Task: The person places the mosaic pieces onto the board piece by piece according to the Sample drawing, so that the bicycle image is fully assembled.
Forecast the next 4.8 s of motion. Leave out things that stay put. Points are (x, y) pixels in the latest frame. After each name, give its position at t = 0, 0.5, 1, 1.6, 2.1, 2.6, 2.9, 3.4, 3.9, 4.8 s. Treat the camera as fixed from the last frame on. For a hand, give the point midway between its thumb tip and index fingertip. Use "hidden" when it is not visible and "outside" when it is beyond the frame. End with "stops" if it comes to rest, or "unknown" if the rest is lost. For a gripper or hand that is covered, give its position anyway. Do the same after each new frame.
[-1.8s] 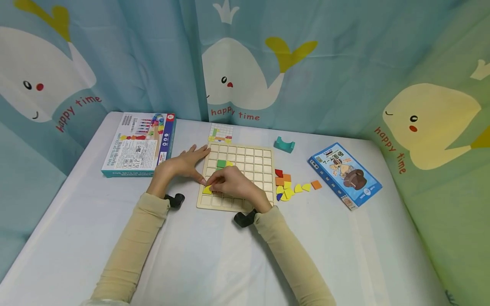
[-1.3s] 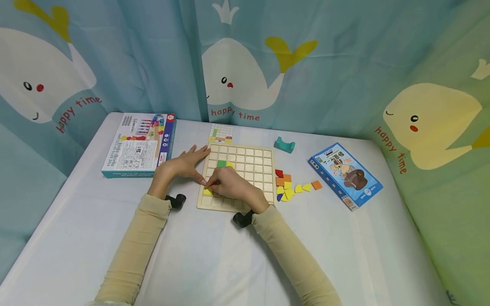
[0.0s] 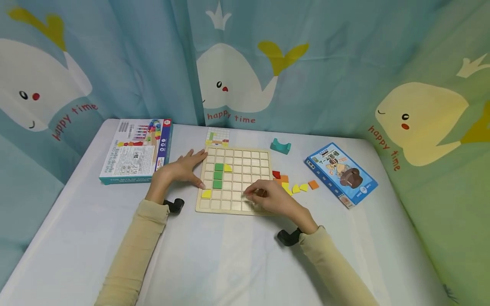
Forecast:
yellow quarter-circle tile: (286, 194) (286, 194) (286, 194) (286, 192) (284, 192) (282, 192) (270, 191) (248, 190) (232, 190) (215, 193)
right hand: (256, 197) (284, 193) (296, 194) (296, 194) (294, 193) (291, 192) (280, 191) (257, 189) (241, 189) (223, 192)

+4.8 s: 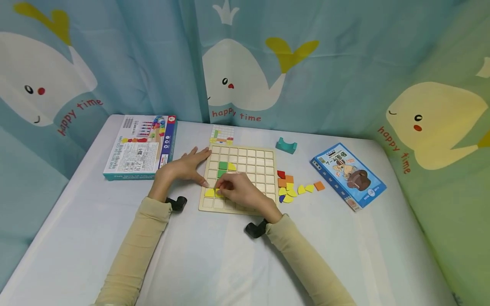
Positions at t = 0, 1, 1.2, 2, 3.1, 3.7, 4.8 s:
right hand: (226, 191) (244, 184) (250, 181) (282, 168) (299, 172) (304, 182) (297, 187)

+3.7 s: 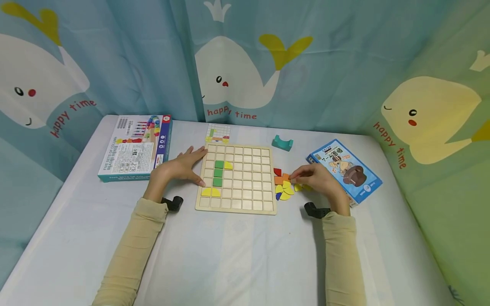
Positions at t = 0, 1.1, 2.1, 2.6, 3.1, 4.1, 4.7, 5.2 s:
yellow quarter-circle tile: (286, 184) (287, 185) (288, 187) (284, 184) (270, 185) (234, 188) (216, 196) (207, 200)
right hand: (300, 179) (294, 184) (298, 187) (294, 183) (280, 183) (243, 186) (228, 193) (218, 199)

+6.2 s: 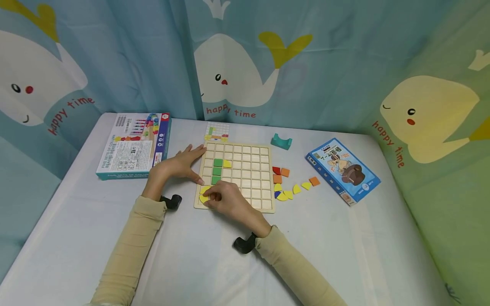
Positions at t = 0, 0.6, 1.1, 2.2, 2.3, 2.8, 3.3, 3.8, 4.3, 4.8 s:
yellow quarter-circle tile: (288, 194) (288, 194) (288, 194) (288, 194) (288, 194) (288, 194) (288, 195) (289, 196) (279, 192) (256, 194)
right hand: (214, 201) (216, 201) (219, 200) (268, 198) (274, 198) (297, 197) (300, 196) (299, 197) (287, 192) (264, 192)

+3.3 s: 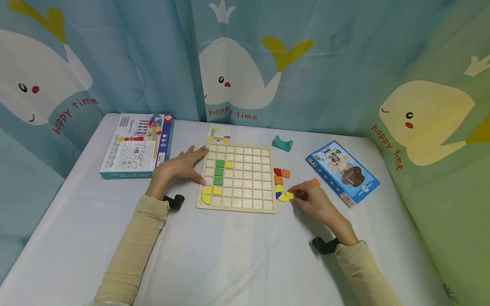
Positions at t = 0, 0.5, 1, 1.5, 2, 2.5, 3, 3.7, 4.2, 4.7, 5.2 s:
yellow quarter-circle tile: (289, 196) (290, 197) (281, 192) (258, 194) (234, 194) (218, 199) stops
right hand: (300, 197) (300, 198) (288, 193) (266, 193) (244, 192) (228, 197) (224, 199) (228, 195) (229, 192) (235, 192) (255, 194)

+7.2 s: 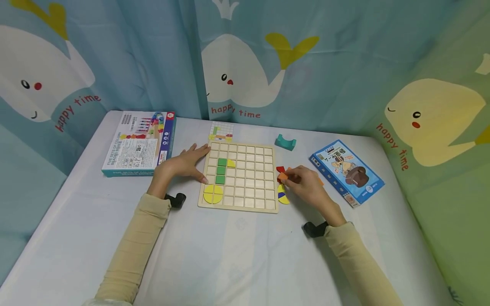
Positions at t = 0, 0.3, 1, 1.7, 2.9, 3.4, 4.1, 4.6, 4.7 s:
orange square tile: (283, 178) (276, 178) (257, 182) (238, 190) (229, 190) stops
right hand: (293, 179) (287, 179) (266, 183) (246, 192) (248, 188) (267, 184) (294, 180) (302, 173) (303, 172)

